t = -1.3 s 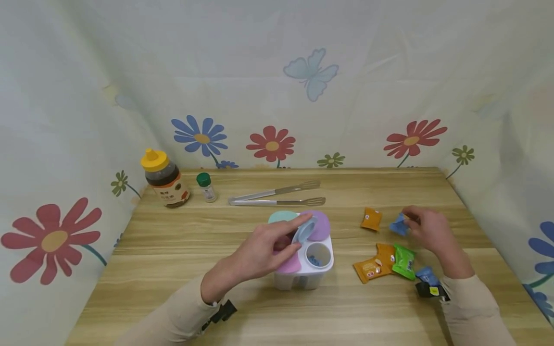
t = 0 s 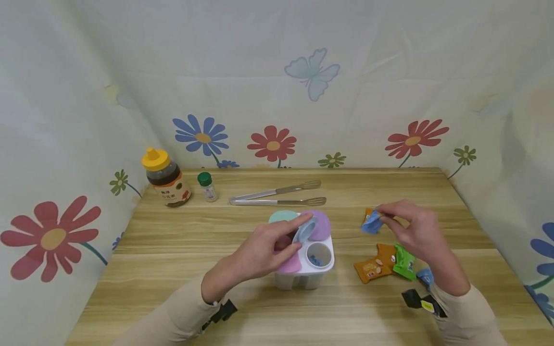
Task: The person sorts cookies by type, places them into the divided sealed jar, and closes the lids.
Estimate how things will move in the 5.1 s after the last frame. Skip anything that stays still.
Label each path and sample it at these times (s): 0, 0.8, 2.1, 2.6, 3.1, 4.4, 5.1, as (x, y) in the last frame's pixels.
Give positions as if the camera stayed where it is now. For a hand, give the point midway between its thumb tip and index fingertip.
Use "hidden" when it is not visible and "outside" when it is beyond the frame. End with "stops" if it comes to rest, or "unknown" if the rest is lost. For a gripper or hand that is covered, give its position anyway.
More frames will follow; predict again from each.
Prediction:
blue cookie packet: (373, 222) (354, 229) (322, 248) (317, 252) (318, 255) (316, 259) (316, 259)
right hand: (370, 215) (355, 222) (325, 241) (317, 250) (315, 254) (340, 240) (362, 235)

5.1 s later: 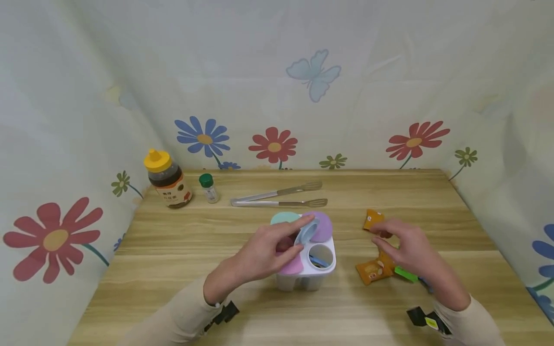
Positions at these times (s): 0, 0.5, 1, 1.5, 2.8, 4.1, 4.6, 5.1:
blue cookie packet: (432, 280) (432, 280) (432, 280) (432, 280) (433, 282) (434, 283) (426, 277) (416, 265)
right hand: (364, 236) (374, 235) (390, 239) (408, 249) (417, 271) (415, 275) (412, 269) (403, 257)

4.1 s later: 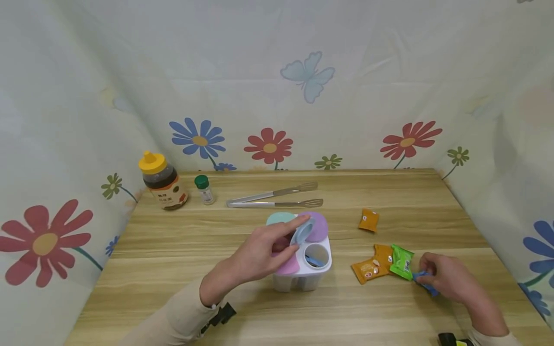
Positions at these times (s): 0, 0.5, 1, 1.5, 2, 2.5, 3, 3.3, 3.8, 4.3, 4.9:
blue cookie packet: (427, 281) (420, 274) (409, 263) (393, 252) (376, 244) (361, 238) (348, 239) (342, 240) (333, 242) (320, 248) (314, 254)
right hand: (410, 273) (406, 267) (397, 256) (383, 247) (369, 242) (357, 237) (348, 237) (341, 239) (333, 239) (320, 244) (313, 250)

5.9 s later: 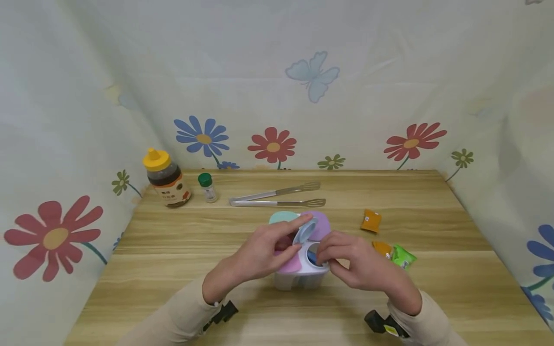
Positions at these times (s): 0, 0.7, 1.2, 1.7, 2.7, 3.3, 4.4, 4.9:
left hand: (301, 231) (300, 232) (300, 238) (301, 242) (306, 256) (308, 259) (303, 268) (304, 260)
right hand: (317, 261) (321, 251) (334, 233) (337, 226) (346, 221) (355, 217) (356, 218) (338, 220)

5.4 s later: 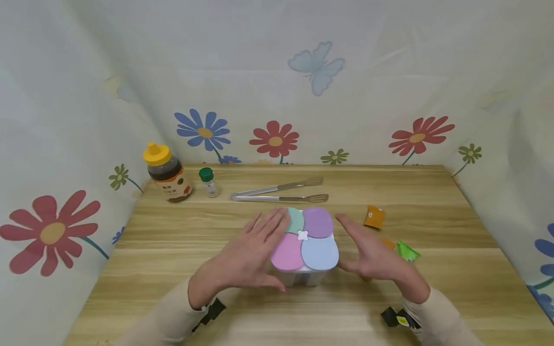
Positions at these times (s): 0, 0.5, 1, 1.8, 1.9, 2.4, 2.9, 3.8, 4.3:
left hand: (285, 251) (278, 246) (280, 248) (284, 249) (285, 250) (280, 243) (284, 242) (285, 249) (281, 234)
right hand: (329, 237) (312, 249) (305, 250) (309, 247) (310, 246) (314, 241) (311, 252) (314, 245) (315, 250)

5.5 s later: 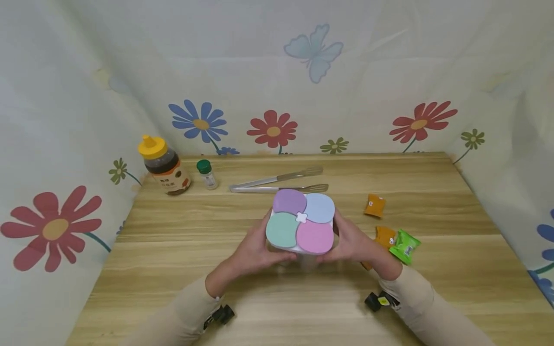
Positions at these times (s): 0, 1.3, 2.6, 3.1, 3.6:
left hand: (285, 227) (283, 226) (277, 228) (300, 235) (320, 241)
right hand: (309, 229) (309, 225) (314, 225) (335, 205) (362, 209)

